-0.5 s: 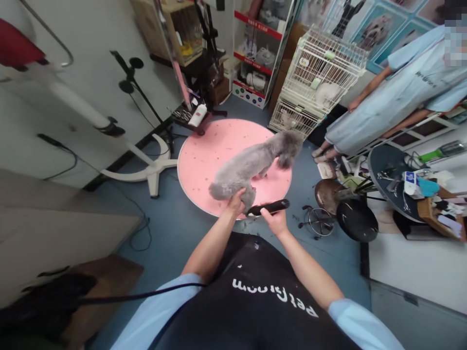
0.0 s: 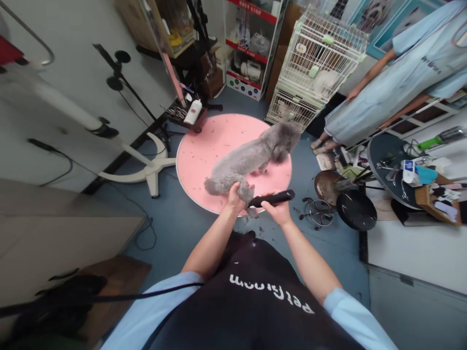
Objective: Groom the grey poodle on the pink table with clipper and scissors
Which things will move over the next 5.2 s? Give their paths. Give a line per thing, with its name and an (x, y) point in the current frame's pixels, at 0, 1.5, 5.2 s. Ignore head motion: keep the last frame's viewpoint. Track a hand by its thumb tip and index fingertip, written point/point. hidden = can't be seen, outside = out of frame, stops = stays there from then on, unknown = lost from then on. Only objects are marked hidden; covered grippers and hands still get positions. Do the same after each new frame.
black electric hair clipper: (272, 198) (273, 190) (259, 187)
right hand: (260, 205)/(263, 200) (264, 196)/(262, 197) (254, 189)/(256, 187)

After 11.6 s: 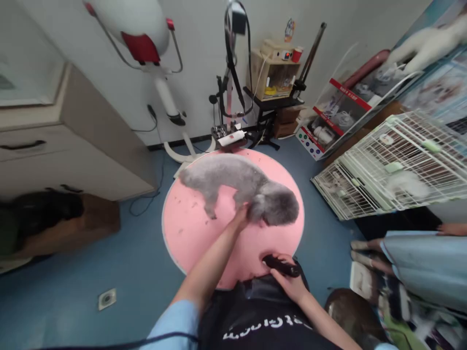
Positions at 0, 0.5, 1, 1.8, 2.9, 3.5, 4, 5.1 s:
black electric hair clipper: (281, 265) (304, 260) (291, 254) (267, 219) (273, 213) (270, 199) (263, 211) (249, 239)
grey poodle: (239, 182) (247, 189) (238, 222) (244, 237) (239, 229) (237, 224) (232, 229) (239, 235)
left hand: (254, 199)/(255, 204) (268, 191)/(264, 188) (256, 242)/(250, 236) (244, 210)/(243, 217) (263, 187)/(263, 196) (270, 180)/(268, 184) (262, 186)/(260, 195) (247, 201)/(247, 213)
right hand: (273, 270)/(275, 260) (296, 261)/(298, 251) (287, 266)/(284, 253) (256, 231)/(262, 214) (246, 224)/(253, 207) (243, 212)/(253, 194) (247, 225)/(249, 209) (240, 245)/(241, 235)

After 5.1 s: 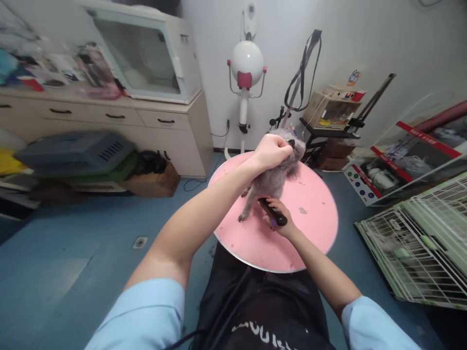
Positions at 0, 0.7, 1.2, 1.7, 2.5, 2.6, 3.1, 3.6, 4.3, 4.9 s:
black electric hair clipper: (273, 212) (288, 190) (296, 187) (307, 168) (292, 176) (294, 167) (291, 164) (289, 169) (301, 176) (285, 197)
left hand: (288, 151)/(285, 157) (289, 154)/(286, 159) (284, 153)/(281, 159) (275, 151)/(273, 157) (271, 150)/(268, 157) (270, 150)/(268, 157) (265, 150)/(262, 157) (265, 150)/(262, 156) (270, 157)/(267, 164) (278, 156)/(276, 163)
right hand: (263, 213)/(267, 204) (278, 197)/(281, 190) (285, 190)/(287, 182) (292, 176)/(294, 168) (282, 184)/(283, 176) (284, 177)/(285, 168) (285, 176)/(285, 166) (284, 181)/(283, 171) (295, 187)/(292, 179) (277, 201)/(279, 194)

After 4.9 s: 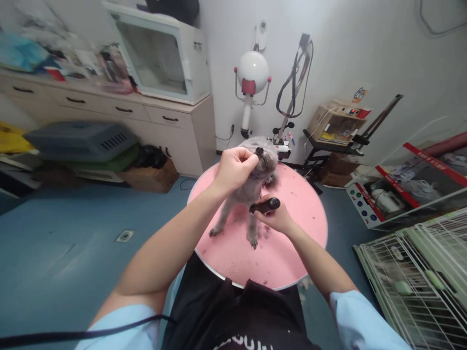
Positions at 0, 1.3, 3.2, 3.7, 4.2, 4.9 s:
black electric hair clipper: (266, 206) (251, 207) (278, 231) (281, 195) (267, 208) (245, 227)
grey poodle: (250, 186) (240, 186) hidden (236, 191) stops
right hand: (256, 209)/(260, 201) (244, 214)/(249, 204) (277, 230)/(277, 226) (273, 196)/(274, 201) (262, 206)/(263, 214) (238, 226)/(245, 225)

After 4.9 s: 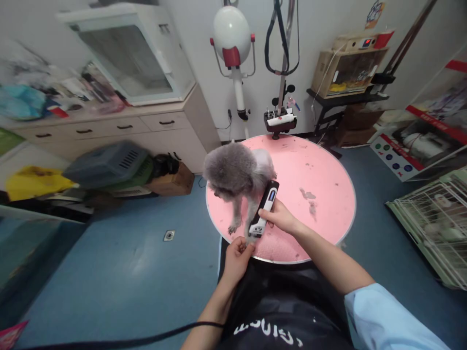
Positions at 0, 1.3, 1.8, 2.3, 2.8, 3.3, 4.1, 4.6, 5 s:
black electric hair clipper: (263, 209) (270, 215) (285, 180) (273, 177) (264, 199) (263, 206) (261, 203) (273, 188) (267, 193)
grey poodle: (242, 175) hidden (239, 180) (235, 180) (228, 181) stops
right hand: (255, 210)/(263, 208) (270, 211)/(268, 211) (276, 181)/(278, 179) (264, 184)/(266, 178) (260, 195)/(262, 201) (260, 207)/(261, 201) (250, 205)/(253, 197) (267, 188)/(265, 189) (262, 192)/(262, 193)

